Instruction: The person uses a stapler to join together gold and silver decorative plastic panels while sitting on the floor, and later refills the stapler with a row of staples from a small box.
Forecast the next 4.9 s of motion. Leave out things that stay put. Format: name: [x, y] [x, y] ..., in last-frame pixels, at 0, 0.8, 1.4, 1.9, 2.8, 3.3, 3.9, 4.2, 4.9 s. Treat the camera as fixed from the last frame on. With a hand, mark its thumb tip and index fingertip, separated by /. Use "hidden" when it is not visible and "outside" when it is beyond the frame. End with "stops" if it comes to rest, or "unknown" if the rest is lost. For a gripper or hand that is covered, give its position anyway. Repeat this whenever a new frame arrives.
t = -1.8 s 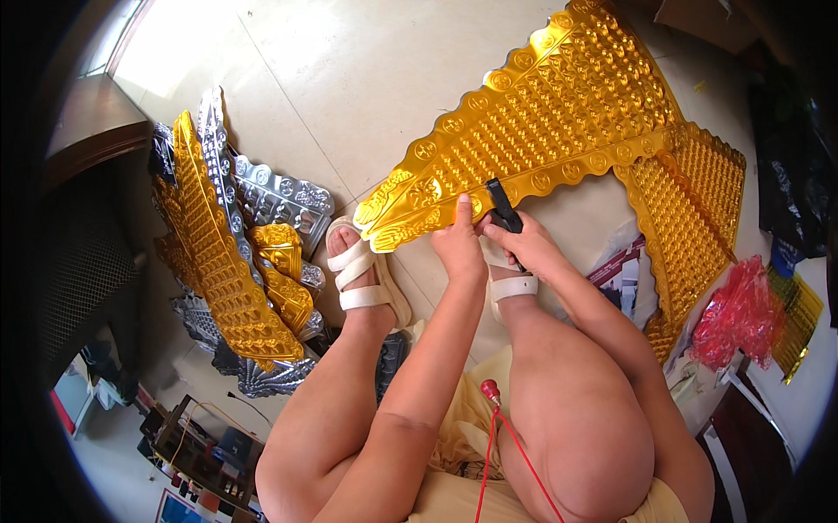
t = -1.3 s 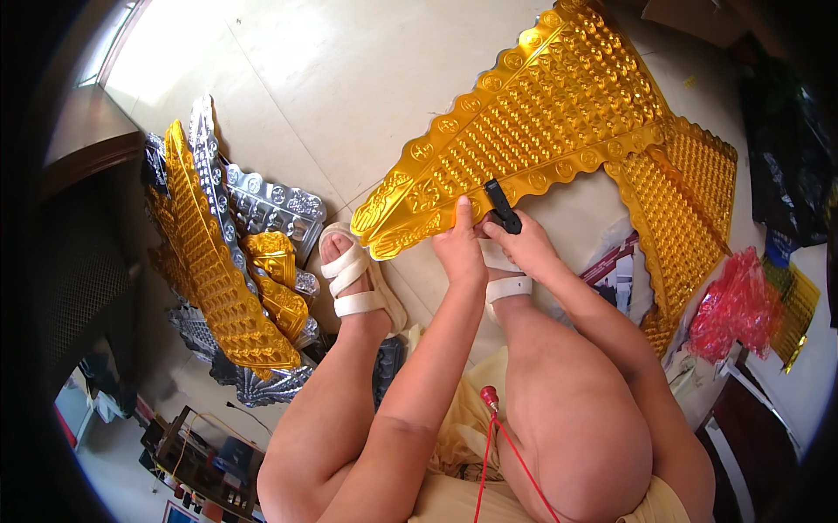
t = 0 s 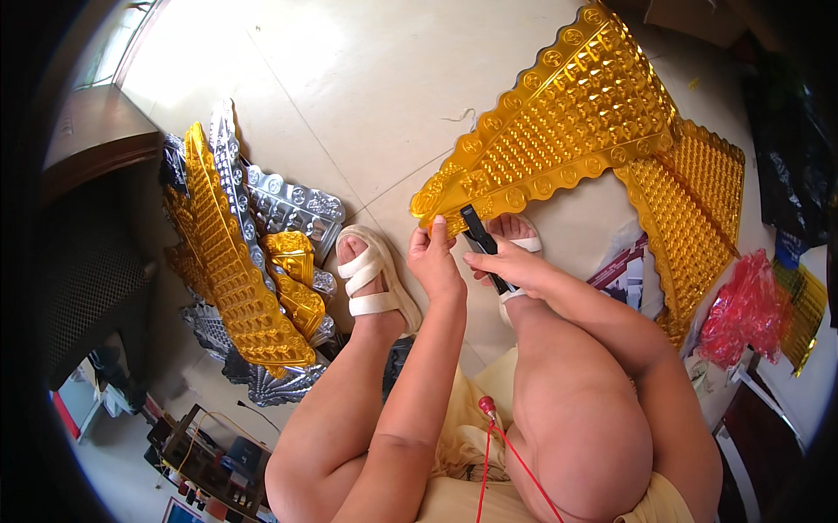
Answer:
black plier stapler: [483, 245] [471, 238] [475, 236] [476, 234] [477, 234] [493, 229] [517, 238] stops
gold embossed triangular panel: [563, 128] [567, 122] [583, 117] [579, 119] [574, 125] [584, 122] [579, 123] [574, 127] [555, 124]
left hand: [437, 217]/[440, 216] [449, 220]/[449, 220] [454, 220]/[452, 217] [487, 222]/[479, 227] [438, 215]/[451, 211] [460, 213]/[466, 222] [447, 203]/[457, 205] [430, 204]/[439, 201] [422, 202]/[417, 197]
right hand: [466, 256]/[470, 253] [454, 258]/[471, 264] [460, 261]/[472, 262] [474, 261]/[480, 266] [464, 254]/[474, 256] [482, 252]/[491, 230] [510, 260]/[511, 230] [516, 263]/[508, 243] [518, 247]/[508, 229]

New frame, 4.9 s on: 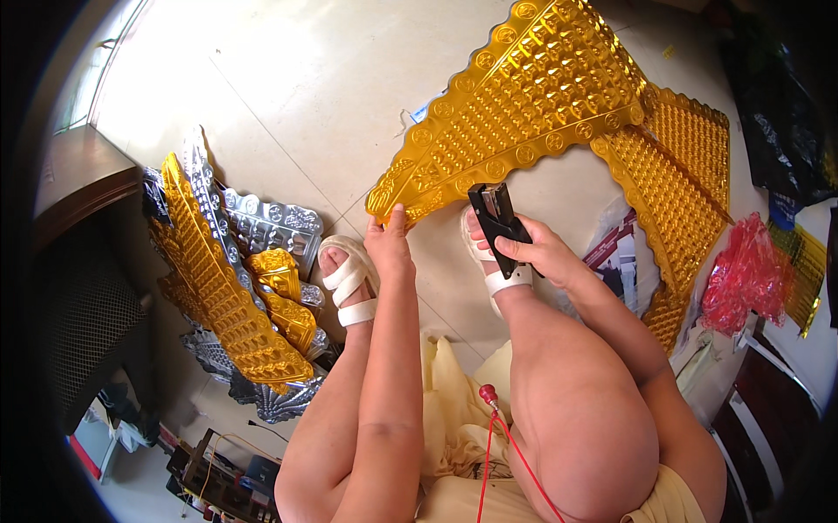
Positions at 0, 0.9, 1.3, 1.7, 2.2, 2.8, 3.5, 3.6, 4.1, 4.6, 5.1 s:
black plier stapler: [500, 226] [503, 226] [505, 225] [502, 229] [518, 210] [535, 206] [426, 356] [422, 419] outside outside outside
left hand: [398, 204]/[392, 199] [378, 218]/[374, 207] [375, 219]/[372, 209] [382, 216]/[370, 208] [386, 218]/[376, 210] [374, 232]/[356, 230] [365, 370]/[425, 310] [376, 452]/[419, 380] outside/[497, 519] outside outside
right hand: [497, 240]/[486, 222] [503, 228]/[485, 218] [504, 225]/[488, 218] [502, 229]/[485, 219] [513, 216]/[513, 208] [538, 201]/[531, 204] [436, 445]/[471, 328] [445, 477]/[489, 375] outside outside [622, 468]/[580, 449]

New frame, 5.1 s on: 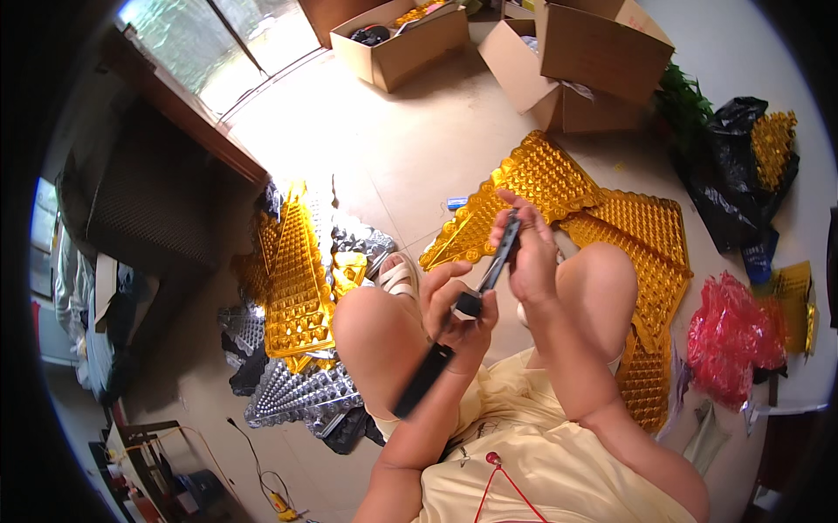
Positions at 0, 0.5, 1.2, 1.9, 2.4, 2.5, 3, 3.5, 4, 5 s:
black plier stapler: [469, 303] [476, 313] [453, 318] [459, 327] [456, 328] [460, 328] [454, 330] [453, 326] [428, 305] [469, 311]
left hand: [493, 288]/[465, 288] [498, 297]/[468, 290] [461, 292]/[452, 292] [447, 294]/[455, 305] [447, 295]/[455, 306] [456, 297]/[458, 307] [452, 296]/[449, 300] [459, 300]/[447, 298] [460, 287]/[440, 292] [454, 298]/[476, 288]
right hand: [522, 206]/[500, 196] [503, 218]/[479, 214] [486, 249]/[472, 255] [484, 276]/[478, 282] [474, 286]/[472, 291] [475, 284]/[471, 290] [473, 282]/[468, 289] [472, 265]/[465, 270] [450, 257]/[454, 247] [472, 275]/[470, 276]

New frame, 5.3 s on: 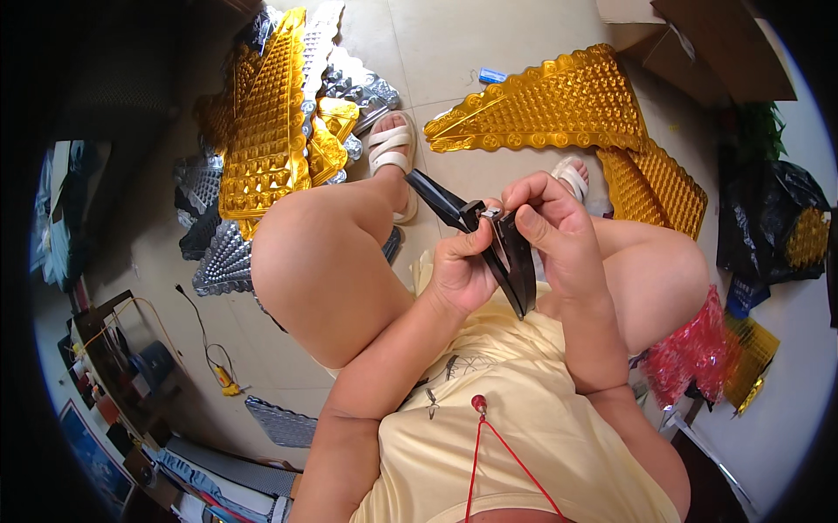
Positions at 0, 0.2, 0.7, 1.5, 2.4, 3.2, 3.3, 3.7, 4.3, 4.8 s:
black plier stapler: [487, 238] [480, 240] [461, 213] [475, 208] [475, 214] [482, 226] [480, 225] [333, 86] [370, 85] [377, 83]
left hand: [478, 215]/[493, 208] [462, 223]/[483, 212] [486, 204]/[479, 196] [495, 208]/[491, 192] [478, 196]/[479, 183] [519, 245]/[503, 219] [520, 241]/[499, 227] outside/[378, 36] [378, 59]/[377, 80] [390, 71]/[385, 89]
right hand: [517, 207]/[516, 198] [518, 222]/[521, 198] [499, 209]/[505, 189] [508, 198]/[498, 176] [512, 174]/[490, 176] [566, 170]/[533, 159] [565, 170]/[532, 157] outside [513, 93]/[514, 84] [480, 90]/[482, 76]

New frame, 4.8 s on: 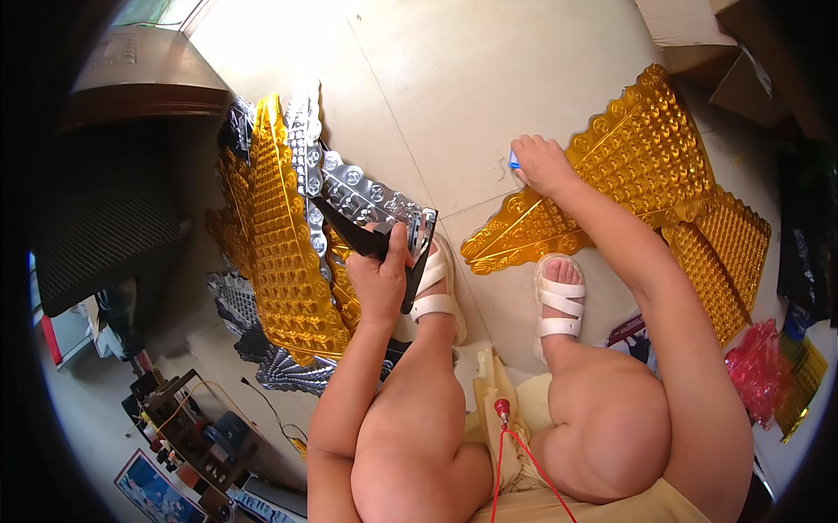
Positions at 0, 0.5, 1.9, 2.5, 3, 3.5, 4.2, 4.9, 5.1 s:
black plier stapler: [386, 246] [387, 253] [382, 250] [410, 251] [421, 255] [418, 260] [413, 249] [463, 235] [460, 248]
strip of staples: hidden hidden [629, 135] [568, 170] [462, 234] [455, 243] hidden hidden hidden
left hand: [399, 226]/[400, 249] [399, 238]/[398, 254] [391, 233]/[395, 246] [429, 242]/[426, 248] [451, 255]/[435, 250] [447, 261]/[429, 253] [437, 240]/[404, 197] [480, 278]/[453, 242] [475, 279]/[449, 259]
right hand: [519, 170]/[519, 151] [511, 171]/[514, 148] [633, 145]/[634, 134] [546, 168]/[539, 166] [466, 238]/[464, 225] [463, 248]/[461, 234] [460, 251]/[442, 223] [480, 195]/[482, 207] [479, 205]/[482, 213]

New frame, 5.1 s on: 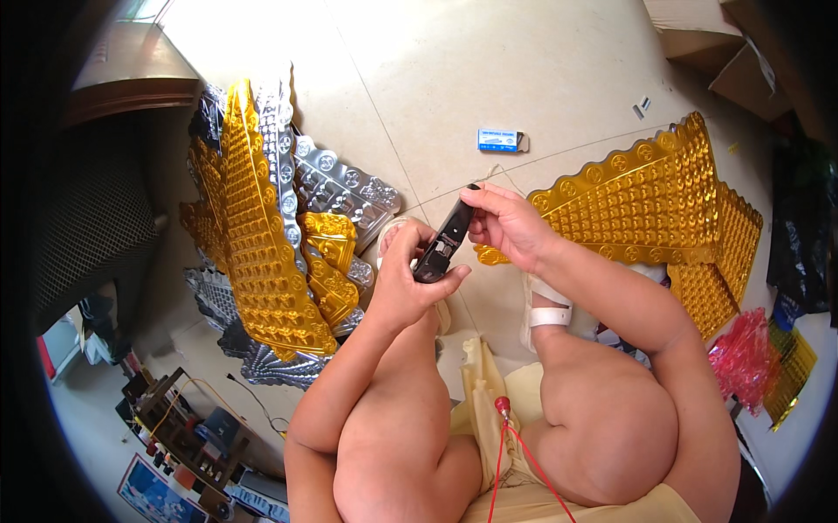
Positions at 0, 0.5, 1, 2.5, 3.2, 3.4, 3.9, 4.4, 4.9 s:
black plier stapler: [445, 238] [433, 244] [440, 243] [629, 257] [622, 225] [620, 224] [616, 221] [612, 247] [584, 294]
gold embossed triangular panel: [626, 207] [626, 207] [626, 207] [618, 205] [618, 185] [620, 186] [621, 184] [627, 188] [639, 188]
left hand: [463, 272]/[433, 251] [443, 261]/[418, 252] [446, 261]/[417, 235] [480, 252]/[472, 219] [500, 209]/[489, 200] [507, 237]/[499, 224] [510, 232]/[509, 226] [510, 238]/[512, 236] [542, 248]/[538, 245]
right hand: [466, 191]/[469, 200] [463, 195]/[459, 205] [474, 193]/[469, 204] [612, 266]/[619, 256] [609, 224]/[609, 217] [610, 224]/[607, 216] [604, 222]/[602, 212] [599, 261]/[610, 250] [579, 303]/[570, 310]

